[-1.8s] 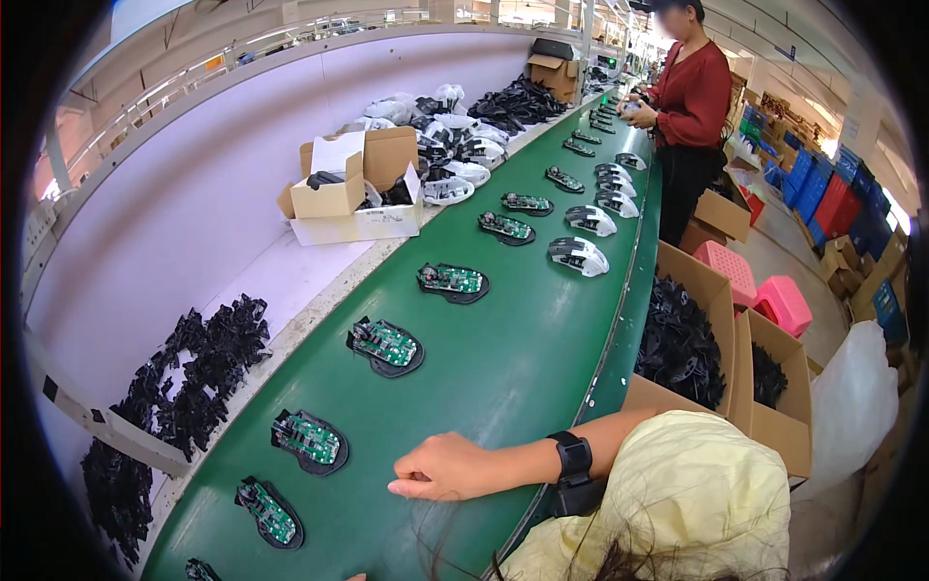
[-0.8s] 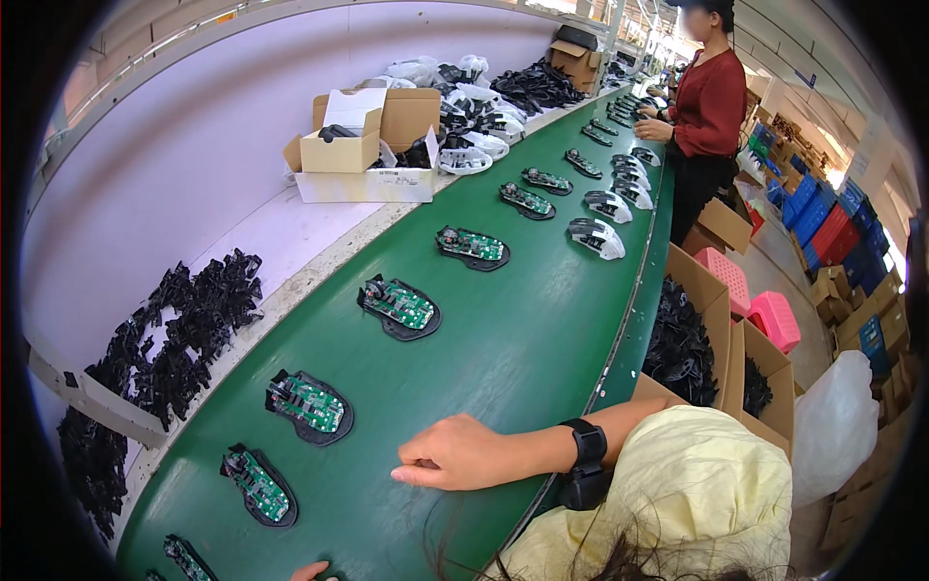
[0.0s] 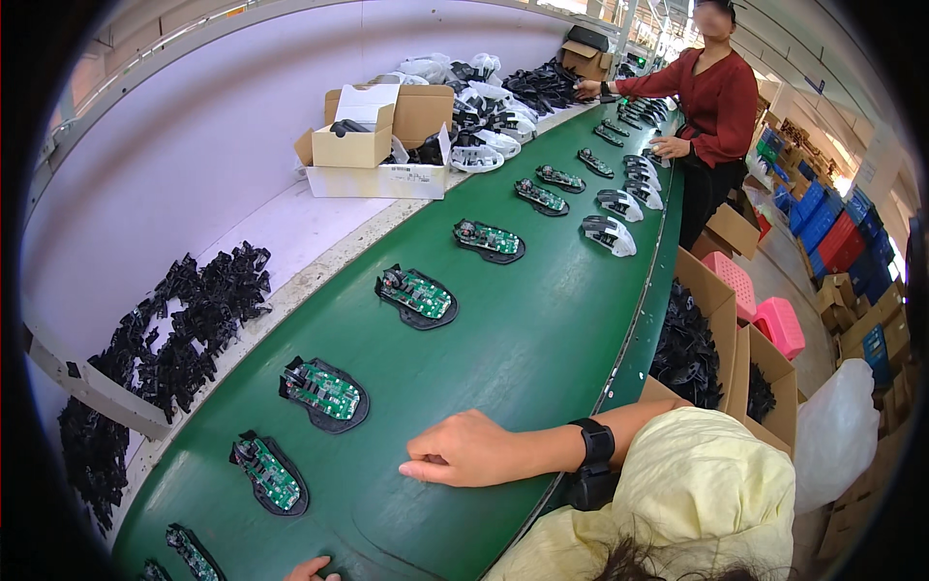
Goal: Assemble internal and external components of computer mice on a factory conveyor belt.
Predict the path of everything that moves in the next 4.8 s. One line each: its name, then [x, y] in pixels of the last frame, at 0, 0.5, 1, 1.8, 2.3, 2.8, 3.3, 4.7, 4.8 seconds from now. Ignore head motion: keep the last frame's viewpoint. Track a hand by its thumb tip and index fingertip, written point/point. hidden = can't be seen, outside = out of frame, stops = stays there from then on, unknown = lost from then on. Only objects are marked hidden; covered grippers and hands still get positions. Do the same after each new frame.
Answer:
white and black mouse top shell: hidden hidden hidden outside outside outside [238, 528] [202, 520] [199, 519]
left hand: [335, 580]/[326, 562] [335, 579]/[326, 560] [332, 578]/[323, 562] [278, 545]/[266, 531] [281, 541]/[271, 528] outside [232, 556]/[243, 517] [192, 532]/[179, 503] [188, 525]/[176, 497]
right hand: [407, 469]/[437, 469] [406, 468]/[435, 463] [404, 469]/[434, 464] [462, 417]/[486, 418] [449, 408]/[473, 409] [378, 394]/[388, 382] [286, 276]/[275, 271] [272, 220]/[268, 215] [247, 235]/[249, 227]

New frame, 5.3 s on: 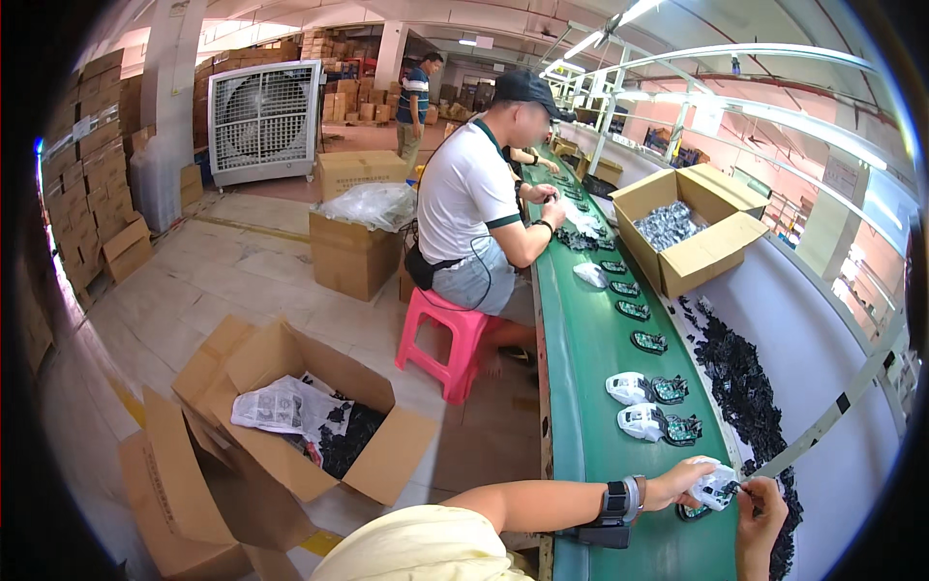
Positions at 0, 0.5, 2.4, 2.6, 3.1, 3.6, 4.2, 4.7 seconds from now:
white and black mouse top shell: [713, 484] [715, 488] [718, 449] [731, 450] [740, 467] [726, 528] [706, 542] [699, 542]
small black plastic inner button piece: [733, 488] [727, 494] hidden hidden hidden [746, 560] [697, 545] [693, 545]
left hand: [715, 466]/[722, 468] [715, 463]/[727, 467] [712, 427]/[722, 433] [727, 431]/[737, 435] [737, 440]/[747, 443] [723, 508]/[736, 511] [691, 555]/[718, 532] [680, 555]/[701, 543]

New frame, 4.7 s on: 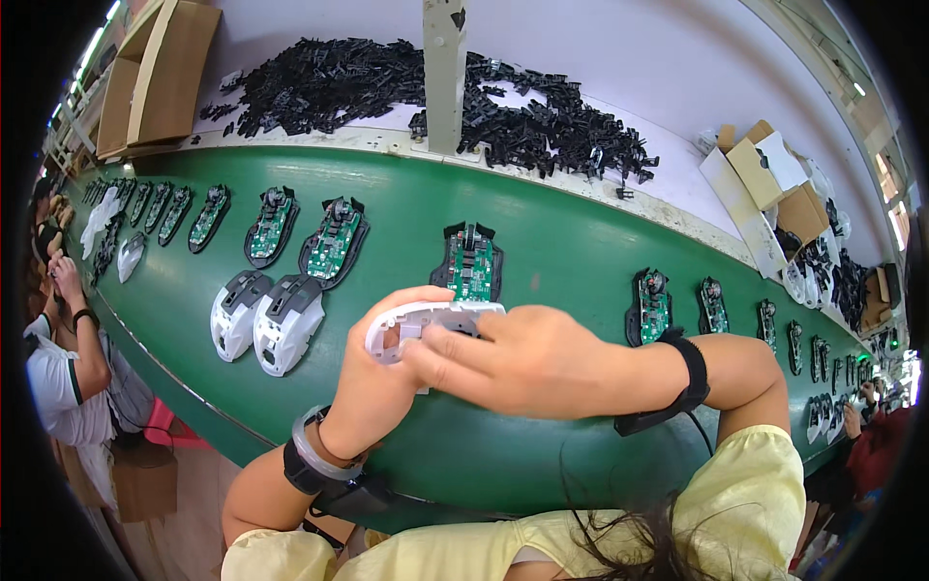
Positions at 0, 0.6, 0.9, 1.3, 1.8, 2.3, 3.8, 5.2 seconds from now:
white and black mouse top shell: [428, 328] [428, 331] [424, 312] [394, 300] [410, 288] [443, 320] [431, 297] [665, 422]
white and black mouse top shell: [287, 322] [287, 322] [287, 322] [287, 322] [287, 322] [287, 322] [287, 322] [374, 313]
black plastic side button piece: hidden hidden hidden [582, 133] [586, 224] [576, 228] [449, 311] hidden
left hand: [441, 348]/[446, 298] [414, 341]/[439, 287] [391, 336]/[448, 283] [414, 337]/[439, 282] [432, 337]/[404, 253] [465, 314]/[455, 273] [455, 330]/[412, 250] [328, 284]/[373, 262]
right hand: [464, 367]/[417, 349] [535, 250]/[521, 223] [554, 162]/[546, 146] [579, 141]/[577, 130] [589, 210]/[561, 203] [577, 231]/[567, 220] [475, 321]/[456, 260] [577, 231]/[583, 214]

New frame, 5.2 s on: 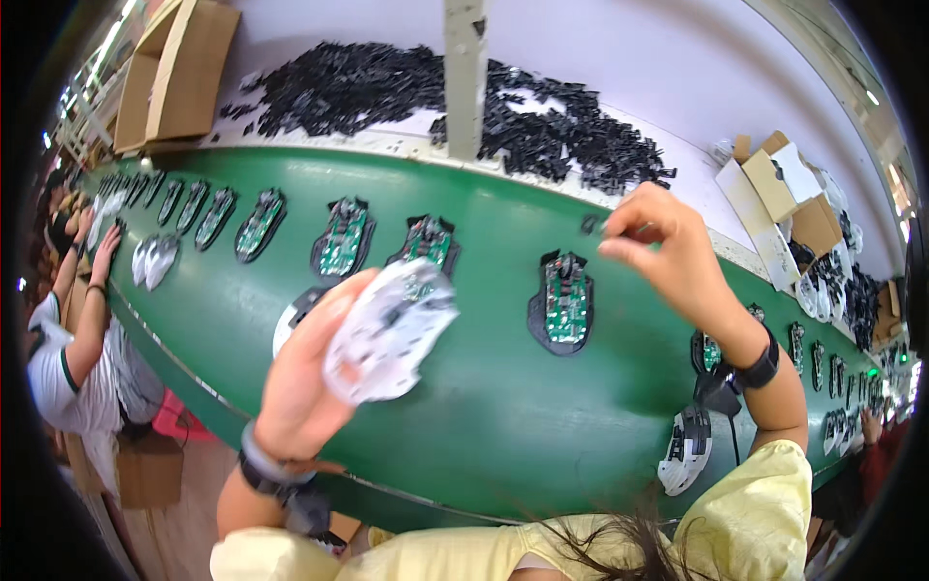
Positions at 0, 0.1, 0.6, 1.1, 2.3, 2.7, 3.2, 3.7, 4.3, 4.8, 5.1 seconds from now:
white and black mouse top shell: [392, 331] [445, 322] [419, 316] [409, 325] [436, 322] [424, 298] [405, 296] [395, 308] [402, 330] [410, 307] [561, 381]
small black plastic inner button piece: [595, 225] [520, 289] [433, 315] [421, 331] [429, 328] hidden hidden hidden hidden hidden hidden
black plastic side button piece: hidden hidden hidden hidden hidden [551, 129] [409, 277] [426, 323] [423, 354] [429, 329] [540, 399]
left hand: [343, 299]/[392, 277] [391, 284]/[447, 266] [431, 337]/[423, 264] [431, 345]/[425, 287] [453, 352]/[452, 282] [440, 337]/[422, 278] [403, 313]/[395, 266] [395, 320]/[383, 283] [393, 328]/[393, 296] [430, 354]/[380, 235] [483, 462]/[449, 282]
right hand: [607, 249]/[614, 232] [551, 310]/[550, 291] [468, 324]/[464, 302] [458, 367]/[432, 345] [561, 132]/[542, 125] [553, 139]/[544, 122] [474, 305]/[427, 267] [473, 333]/[453, 310] [442, 378]/[416, 285] [446, 362]/[435, 271] [566, 437]/[593, 318]

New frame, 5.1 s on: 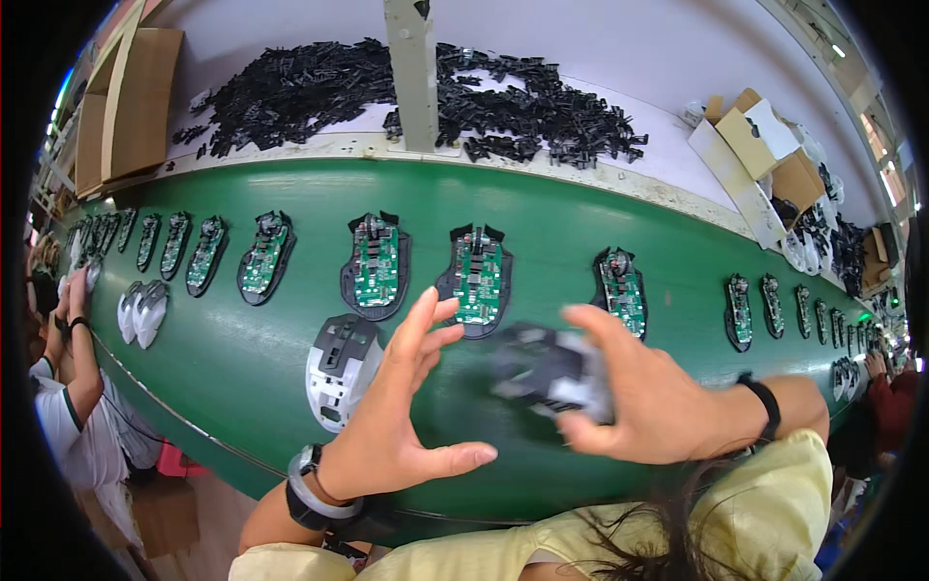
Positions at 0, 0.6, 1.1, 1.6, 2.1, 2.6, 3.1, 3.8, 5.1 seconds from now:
white and black mouse top shell: [552, 373] [580, 434] stops
white and black mouse top shell: [343, 372] [359, 376] [376, 315] [390, 308] [381, 319] [380, 319] [391, 324] [386, 316] [346, 286]
small black plastic inner button piece: hidden [630, 156] [529, 208] [393, 309] [380, 318] [382, 327] [384, 336] hidden hidden
black plastic side button piece: hidden hidden hidden hidden hidden hidden hidden [450, 155] [350, 293]
left hand: [490, 456]/[430, 292] [373, 419]/[359, 356] [335, 313]/[377, 262] [391, 333]/[374, 255] [401, 326]/[379, 263] [395, 341]/[393, 284] [353, 343]/[405, 277] [393, 350]/[372, 285] [359, 324]/[315, 247]
right hand: [564, 421]/[575, 306] [633, 164]/[630, 151] [548, 217]/[560, 201] [446, 326]/[411, 303] [430, 333]/[384, 302] [417, 359]/[372, 341] [522, 153]/[506, 127] [457, 171]/[449, 152] [373, 307]/[356, 240]

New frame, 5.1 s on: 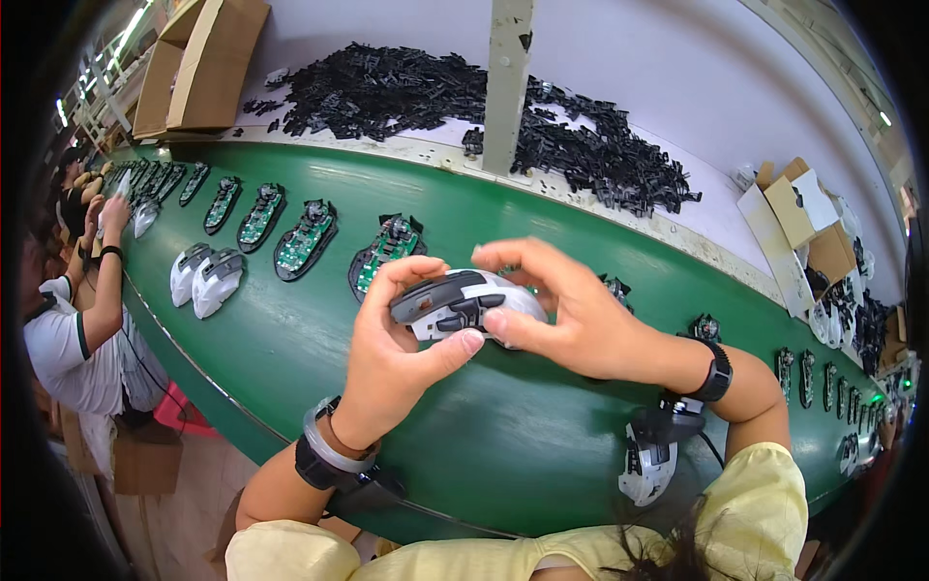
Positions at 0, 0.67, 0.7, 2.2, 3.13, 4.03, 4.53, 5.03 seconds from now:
white and black mouse top shell: [467, 305] [537, 425] [535, 426] hidden hidden [601, 476] stops
open cardboard box with a bag of black parts: hidden outside outside [317, 549] [280, 560] outside outside outside
left hand: [474, 339]/[437, 264] [467, 441]/[435, 338] [452, 452]/[415, 360] [390, 568]/[397, 564] [460, 511]/[449, 495] [387, 508]/[389, 501] [400, 510]/[400, 505] [409, 510]/[408, 504]
right hand: [491, 327]/[479, 267] [553, 469]/[546, 380] [554, 467]/[547, 376] [390, 482]/[337, 461] [375, 490]/[326, 467] [439, 518]/[394, 496] [433, 511]/[389, 488] [430, 510]/[386, 486]

